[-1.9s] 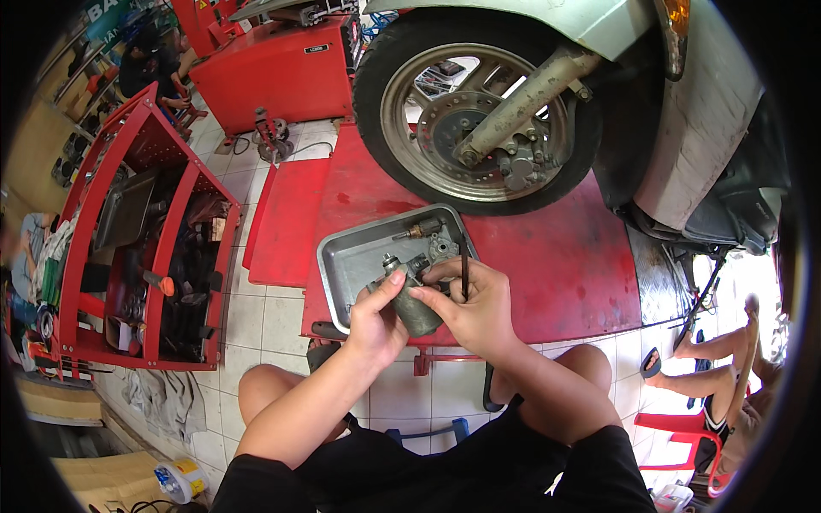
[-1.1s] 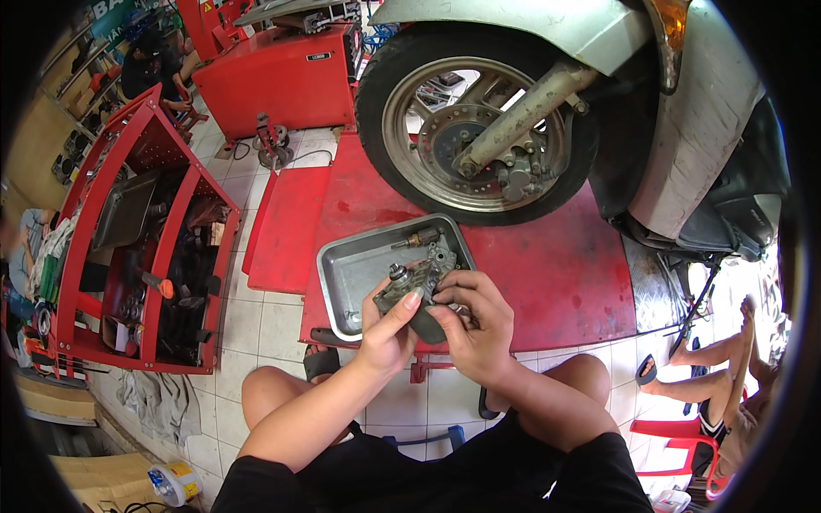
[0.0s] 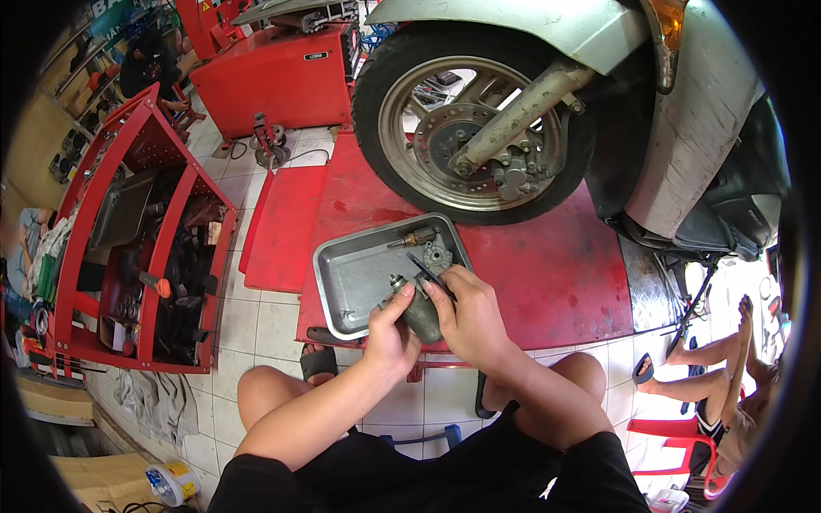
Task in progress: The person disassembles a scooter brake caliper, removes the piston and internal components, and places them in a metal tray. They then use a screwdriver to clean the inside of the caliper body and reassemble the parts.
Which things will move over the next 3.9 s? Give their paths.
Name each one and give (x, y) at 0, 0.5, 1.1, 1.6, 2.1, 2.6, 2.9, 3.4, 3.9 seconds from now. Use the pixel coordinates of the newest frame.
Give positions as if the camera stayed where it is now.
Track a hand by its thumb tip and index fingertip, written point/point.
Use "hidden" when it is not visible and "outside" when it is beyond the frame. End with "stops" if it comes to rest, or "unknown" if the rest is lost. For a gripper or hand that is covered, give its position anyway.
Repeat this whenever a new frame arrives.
grey cylindrical metal motor housing: (417, 310) (394, 283) (360, 265) (359, 276) (364, 277) (366, 277) (370, 281) (373, 282) (381, 285)
long black screwdriver shaft: (432, 277) (489, 256) (430, 260) (408, 287) (401, 288) (398, 285) (405, 290) (404, 293) (417, 304)
left hand: (402, 284)/(418, 280) (364, 254)/(394, 251) (333, 241)/(354, 235) (331, 249)/(348, 244) (340, 250)/(360, 249) (342, 252)/(361, 249) (345, 253)/(364, 252) (349, 254)/(367, 252) (361, 258)/(375, 256)
right hand: (431, 289)/(440, 285) (484, 257)/(479, 260) (464, 290)/(464, 269) (435, 315)/(438, 302) (434, 313)/(437, 302) (432, 318)/(429, 309) stops

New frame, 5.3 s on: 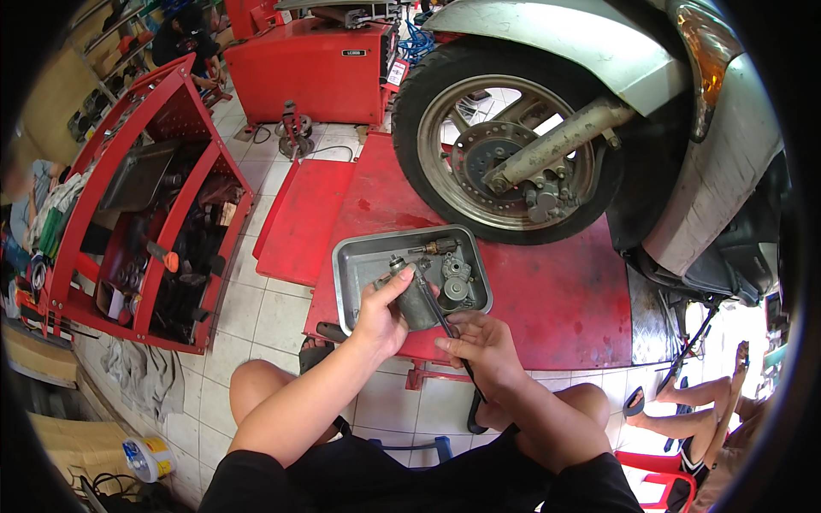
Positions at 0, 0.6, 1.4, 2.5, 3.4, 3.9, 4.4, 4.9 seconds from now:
grey cylindrical metal motor housing: (414, 299) (402, 295) (413, 288) (408, 284) (400, 282) (399, 278) (404, 283) (392, 280)
long black screwdriver shaft: (445, 323) (418, 329) (433, 315) (434, 297) (437, 303) (437, 302) (445, 315) (433, 300)
left hand: (406, 266)/(415, 269) (397, 262)/(391, 255) (409, 250)/(411, 253) (385, 237)/(409, 250) (416, 259)/(409, 253) (417, 260)/(407, 251) (420, 263)/(414, 256) (410, 259)/(400, 250)
right hand: (443, 337)/(447, 318) (426, 336)/(430, 318) (436, 330)/(442, 308) (449, 328)/(455, 312) (448, 339)/(457, 321) (459, 325)/(458, 311) (461, 325)/(463, 322) (455, 323)/(458, 329)

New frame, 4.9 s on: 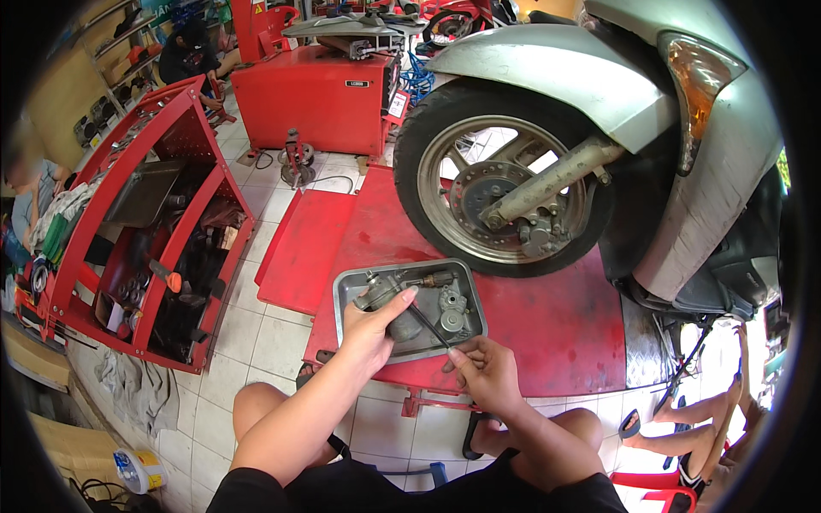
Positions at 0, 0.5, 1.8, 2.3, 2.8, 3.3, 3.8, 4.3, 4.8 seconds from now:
grey cylindrical metal motor housing: (394, 312) (402, 315) (405, 316) (401, 315) (408, 314) (414, 316) (411, 318) (411, 319) (405, 310)
left hand: (411, 292)/(402, 284) (385, 273)/(405, 283) (384, 275)/(405, 285) (381, 274)/(401, 283) (384, 275)/(411, 285) (388, 278)/(414, 286) (388, 280)/(417, 289) (382, 287)/(411, 293) (379, 275)/(406, 282)
right hand: (453, 353)/(455, 358) (447, 362)/(451, 359) (439, 355)/(448, 354) (437, 353)/(441, 356) (448, 365)/(438, 368) (458, 356)/(462, 347) (449, 367)/(446, 365) (458, 354)/(459, 346) (451, 347)/(443, 350)

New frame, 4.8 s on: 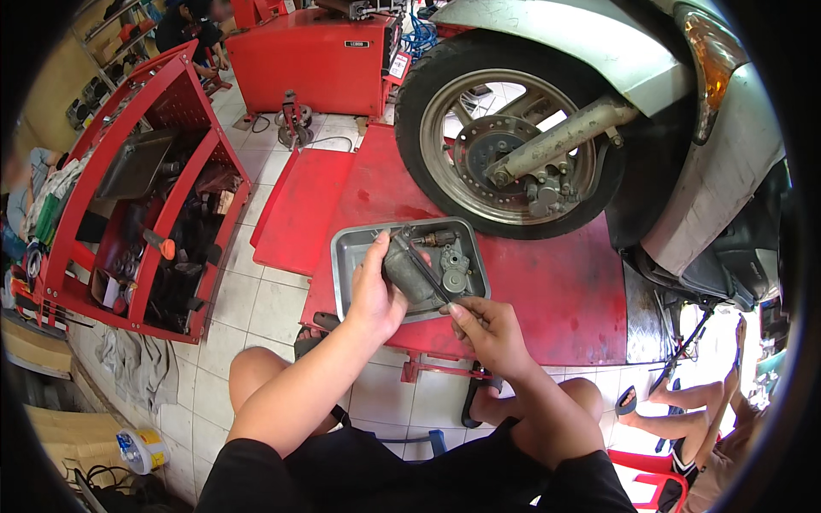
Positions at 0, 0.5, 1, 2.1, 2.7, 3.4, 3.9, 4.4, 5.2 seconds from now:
grey cylindrical metal motor housing: (407, 269) (303, 220) (269, 206) (431, 287) (449, 300) (446, 306) (440, 293) (410, 278) (413, 281)
long black screwdriver shaft: (431, 278) (399, 266) (371, 296) (507, 274) (487, 278) (453, 294) (472, 270) (453, 298) (450, 299)
left hand: (380, 232)/(408, 239) (263, 200)/(293, 194) (223, 206)/(259, 181) (407, 251)/(425, 245) (430, 266)/(443, 256) (427, 277)/(440, 266) (412, 258)/(433, 258) (380, 237)/(402, 247) (385, 239)/(405, 248)
right hand: (455, 309)/(446, 312) (414, 284)/(419, 281) (374, 304)/(376, 297) (471, 282)/(472, 271) (455, 296)/(461, 288) (458, 300)/(467, 290) (471, 291)/(480, 276) (468, 318)/(473, 303) (466, 319)/(471, 306)

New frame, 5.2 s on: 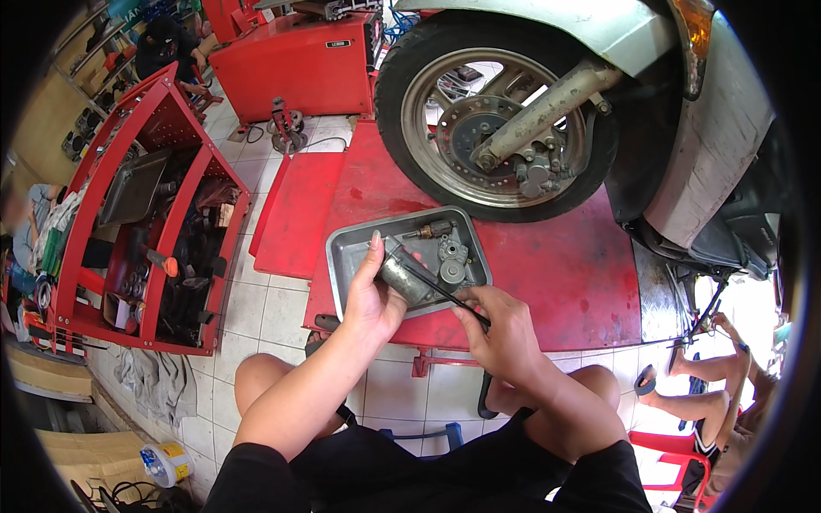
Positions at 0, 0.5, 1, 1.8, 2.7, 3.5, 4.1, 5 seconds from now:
grey cylindrical metal motor housing: (404, 276) (408, 279) (403, 277) (378, 256) (390, 267) (390, 269) (395, 271) (397, 274)
long black screwdriver shaft: (443, 291) (440, 290) (445, 313) (428, 288) (433, 293) (435, 297) stops
left hand: (371, 236)/(394, 243) (380, 237)/(392, 246) (421, 265)/(393, 241) (393, 243)/(362, 225) (365, 226)/(373, 230) (354, 227)/(372, 234) (361, 230)/(377, 236) (366, 232)/(381, 236)
right hand: (461, 311)/(465, 297) (461, 316)/(468, 296) (443, 329)/(442, 314) (451, 318)/(451, 307) stops

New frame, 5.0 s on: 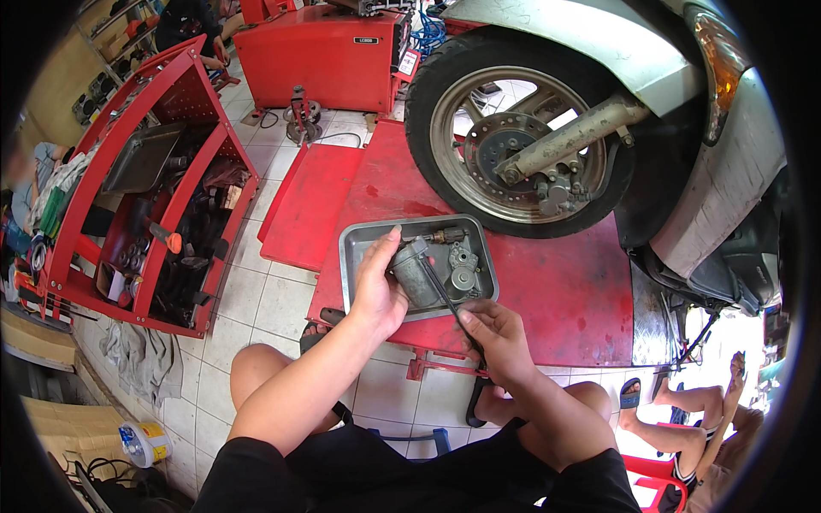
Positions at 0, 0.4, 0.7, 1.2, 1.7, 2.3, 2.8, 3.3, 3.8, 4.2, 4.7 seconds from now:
grey cylindrical metal motor housing: (414, 274) (414, 274) (413, 274) (413, 274) (412, 276) (423, 281) stops
left hand: (389, 230)/(401, 236) (390, 230)/(403, 237) (390, 229)/(403, 236) (396, 232)/(401, 238) (397, 233)/(401, 237) (405, 245)/(419, 241) (406, 253)/(420, 246) (408, 255)/(419, 245) (411, 253)/(423, 245) (408, 249)/(417, 248) (405, 246)/(417, 250)
right hand: (461, 320)/(461, 311) (460, 320)/(463, 310) (457, 322)/(463, 309) (461, 318)/(466, 309) (460, 322)/(459, 315) (458, 329)/(448, 335) (460, 328)/(454, 333) (465, 316)/(463, 316) (462, 320)/(452, 336) (465, 310)/(468, 309) (459, 310)/(453, 329)

